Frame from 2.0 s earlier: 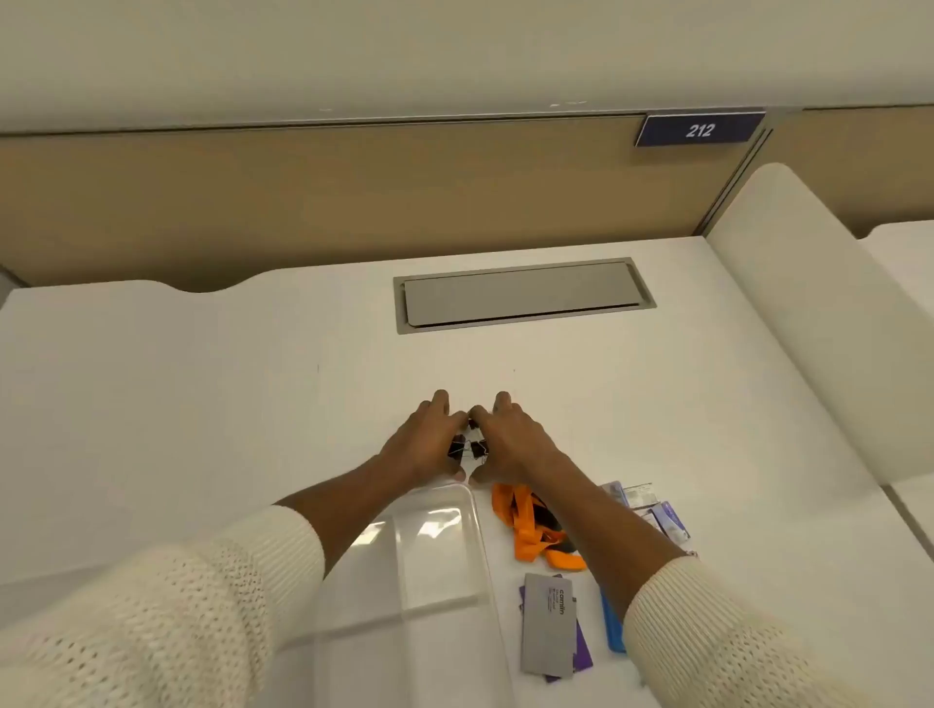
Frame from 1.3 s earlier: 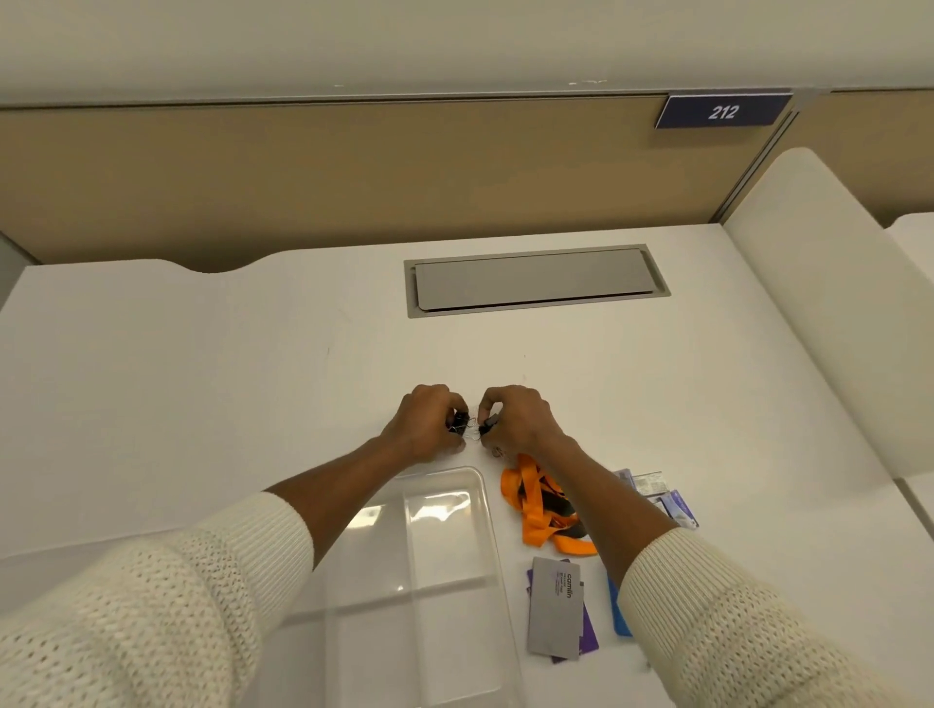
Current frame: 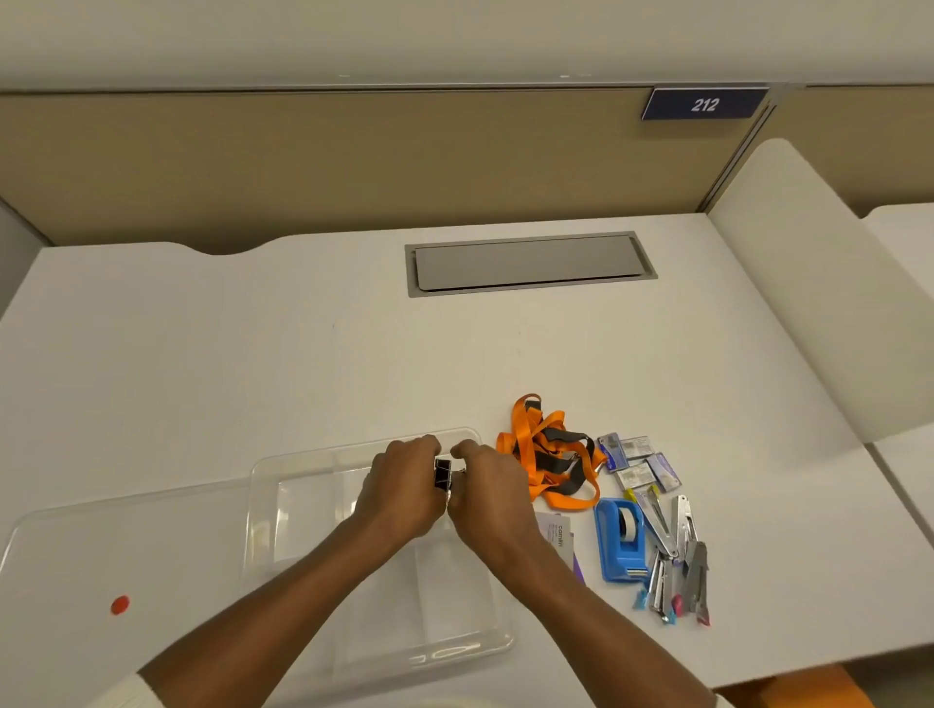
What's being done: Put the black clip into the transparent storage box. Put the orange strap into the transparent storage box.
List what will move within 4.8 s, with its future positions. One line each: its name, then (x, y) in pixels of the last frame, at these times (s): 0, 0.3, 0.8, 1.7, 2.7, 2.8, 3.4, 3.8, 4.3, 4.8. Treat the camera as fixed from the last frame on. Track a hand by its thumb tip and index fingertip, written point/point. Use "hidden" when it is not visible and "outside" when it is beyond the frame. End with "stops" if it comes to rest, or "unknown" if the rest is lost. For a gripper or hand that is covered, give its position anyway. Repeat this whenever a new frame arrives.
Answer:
orange and black strap: (552, 453) (526, 434) (541, 453) (439, 407) (358, 498) (359, 497) (368, 504) (359, 505) (376, 505) (375, 505)
gray and purple cards: (559, 539) (559, 539) (559, 539) (559, 539) (559, 539) (559, 539) (559, 539) (559, 539) (559, 539) (564, 562)
left hand: (433, 486)/(437, 461) (467, 461)/(457, 447) (516, 452)/(538, 408) (447, 409)/(440, 375) (360, 521)/(361, 487) (362, 513)/(358, 475) (361, 504)/(362, 508) (362, 519)/(362, 506) (345, 537)/(347, 521) (571, 583)/(554, 508)
right hand: (456, 470)/(455, 441) (522, 446)/(529, 421) (520, 480)/(559, 431) (442, 411)/(452, 385) (373, 518)/(362, 466) (394, 520)/(368, 480) (400, 515)/(376, 505) (393, 526)/(374, 497) (401, 510)/(386, 494) (605, 514)/(632, 483)

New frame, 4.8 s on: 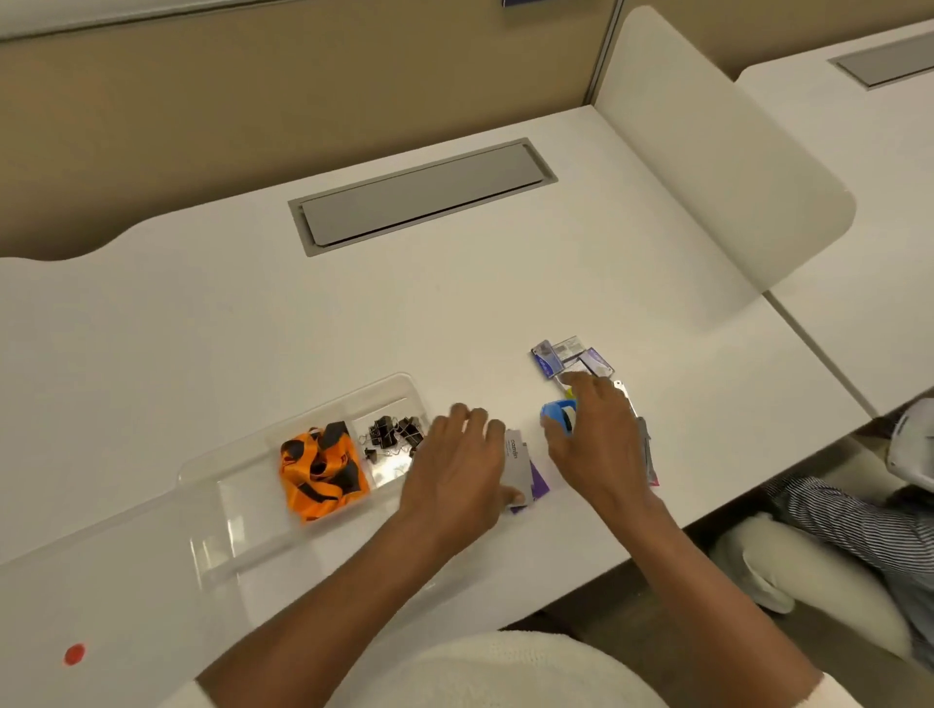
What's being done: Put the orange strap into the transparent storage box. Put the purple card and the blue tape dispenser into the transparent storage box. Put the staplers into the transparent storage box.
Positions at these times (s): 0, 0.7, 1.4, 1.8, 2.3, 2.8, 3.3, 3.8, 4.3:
gray and purple cards: (520, 470) (538, 489) (352, 530) (364, 571) (378, 571) (373, 552) hidden hidden hidden
blue tape dispenser: (559, 419) (558, 426) (486, 451) (421, 522) (413, 507) (418, 516) (431, 523) stops
yellow and purple tipped staplers: (620, 390) (620, 390) (620, 390) (620, 390) (620, 390) (620, 390) (620, 390) (620, 390) (619, 410)
blue and pink tipped staplers: (647, 454) (647, 454) (647, 454) (647, 454) (647, 454) (647, 454) (647, 454) (619, 449) (611, 453)
left hand: (528, 486)/(498, 423) (526, 513)/(522, 437) (369, 581)/(348, 471) (383, 617)/(363, 503) (392, 607)/(370, 505) (414, 578)/(363, 522) (425, 544)/(389, 512) (550, 452)/(563, 427) (577, 411)/(584, 411)
right hand: (547, 415)/(566, 380) (548, 443)/(569, 400) (477, 467)/(483, 401) (407, 543)/(406, 475) (403, 540)/(407, 487) (435, 546)/(415, 492) (454, 491)/(456, 454) (586, 449)/(663, 412) (600, 456)/(639, 420)

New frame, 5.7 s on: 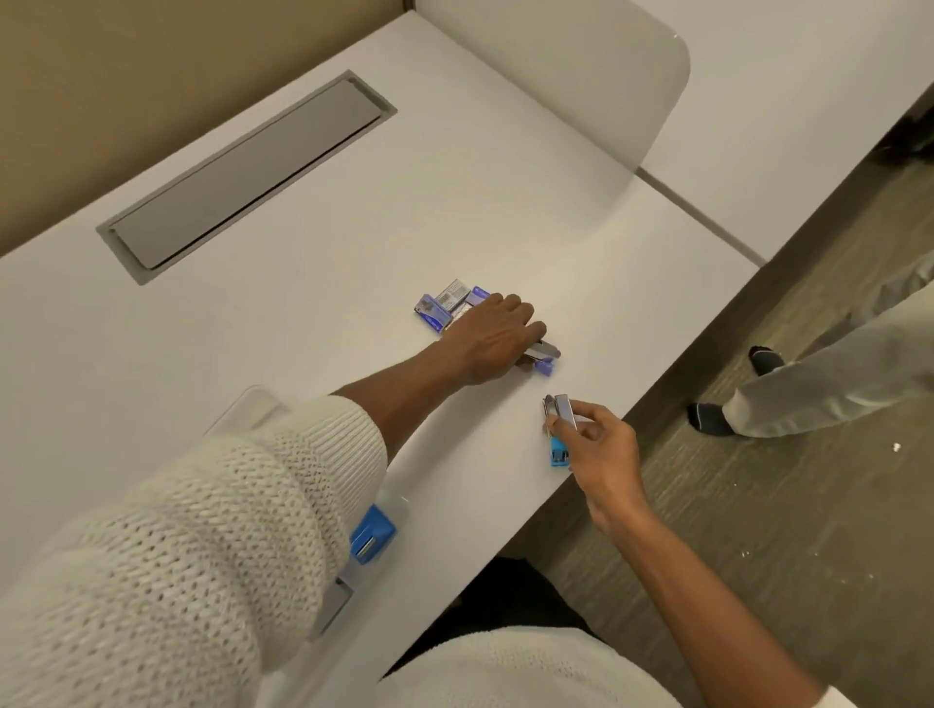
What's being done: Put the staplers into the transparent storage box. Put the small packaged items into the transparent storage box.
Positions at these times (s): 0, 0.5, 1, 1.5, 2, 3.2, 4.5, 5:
yellow and purple tipped staplers: (540, 355) (412, 379) (125, 587) (116, 606) (108, 569) (136, 585) stops
blue and pink tipped staplers: (560, 428) (490, 415) (222, 525) (150, 580) (126, 564) (146, 574) (167, 571) (167, 571)
small blue staple boxes: (433, 312) (433, 312) (433, 312) (433, 312) (433, 312) (433, 312) (439, 317) (435, 333)
left hand: (525, 343)/(530, 334) (416, 391)/(396, 413) (116, 591)/(128, 634) (104, 596)/(91, 659) (98, 590)/(65, 626) (70, 632)/(66, 648) (405, 353)/(410, 304) (403, 353)/(408, 335)
right hand: (551, 410)/(564, 400) (477, 400)/(481, 385) (195, 534)/(187, 514) (106, 598)/(126, 552) (108, 588)/(106, 551) (155, 616)/(135, 600) (442, 350)/(443, 271) (447, 357)/(456, 298)

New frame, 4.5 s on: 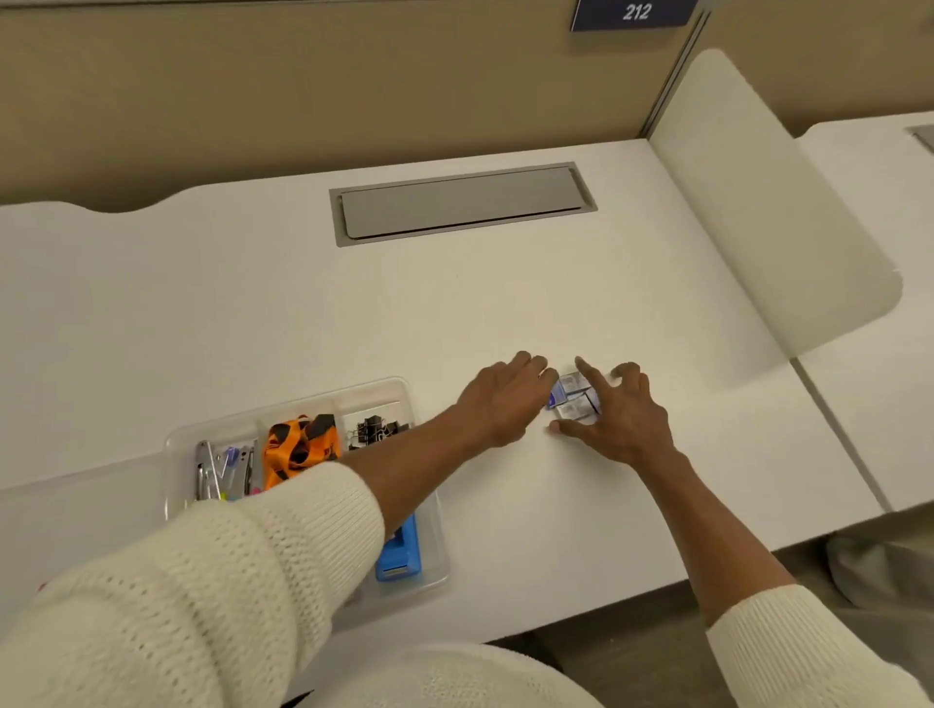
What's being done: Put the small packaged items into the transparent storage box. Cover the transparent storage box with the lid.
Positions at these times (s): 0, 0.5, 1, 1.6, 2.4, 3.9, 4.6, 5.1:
small blue staple boxes: (556, 394) (543, 404) (484, 425) (198, 590) (243, 594) stops
small white and purple staple boxes: (578, 399) (576, 402) (556, 409) (249, 532) (248, 550) (225, 554) (252, 543) (252, 543)
clear lid with red dot: (66, 540) (66, 540) (66, 540) (66, 540) (66, 540) (66, 540) (53, 583) (43, 586)
left hand: (518, 410)/(543, 373) (512, 408)/(526, 396) (479, 434)/(463, 426) (198, 593)/(169, 599) (172, 616)/(154, 621) (143, 611)/(114, 641) outside outside
right hand: (549, 425)/(581, 359) (550, 433)/(580, 387) (522, 416)/(533, 417) (197, 568)/(211, 554) (256, 616)/(234, 588) (218, 614)/(194, 600) (59, 686)/(99, 608) (30, 689)/(71, 614)

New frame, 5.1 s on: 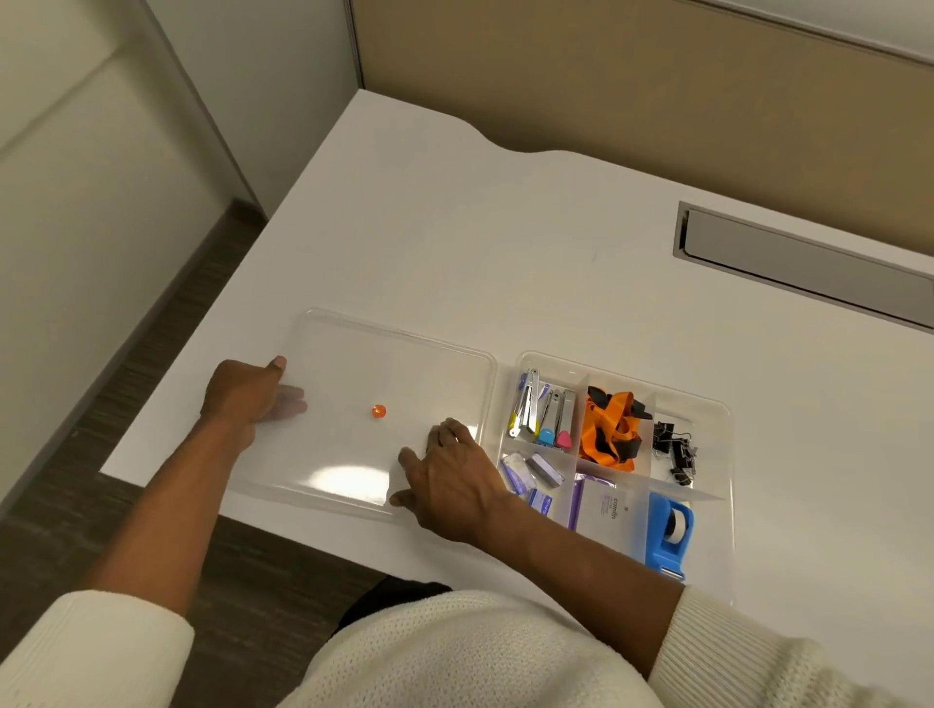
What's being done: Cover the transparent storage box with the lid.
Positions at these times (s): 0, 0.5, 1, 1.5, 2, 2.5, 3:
clear lid with red dot: (378, 412) (349, 378) (570, 433) (615, 469) stops
left hand: (285, 360)/(288, 386) (240, 347)/(251, 361) (458, 397)/(462, 397) (540, 451)/(506, 400) (548, 453)/(509, 391) (572, 467)/(536, 397) (586, 452)/(546, 371)
right hand: (393, 488)/(415, 448) (412, 434)/(430, 377) (624, 497)/(661, 432) (664, 532)/(702, 470) (663, 525)/(704, 462) (661, 521)/(698, 467) (675, 469)/(729, 418)

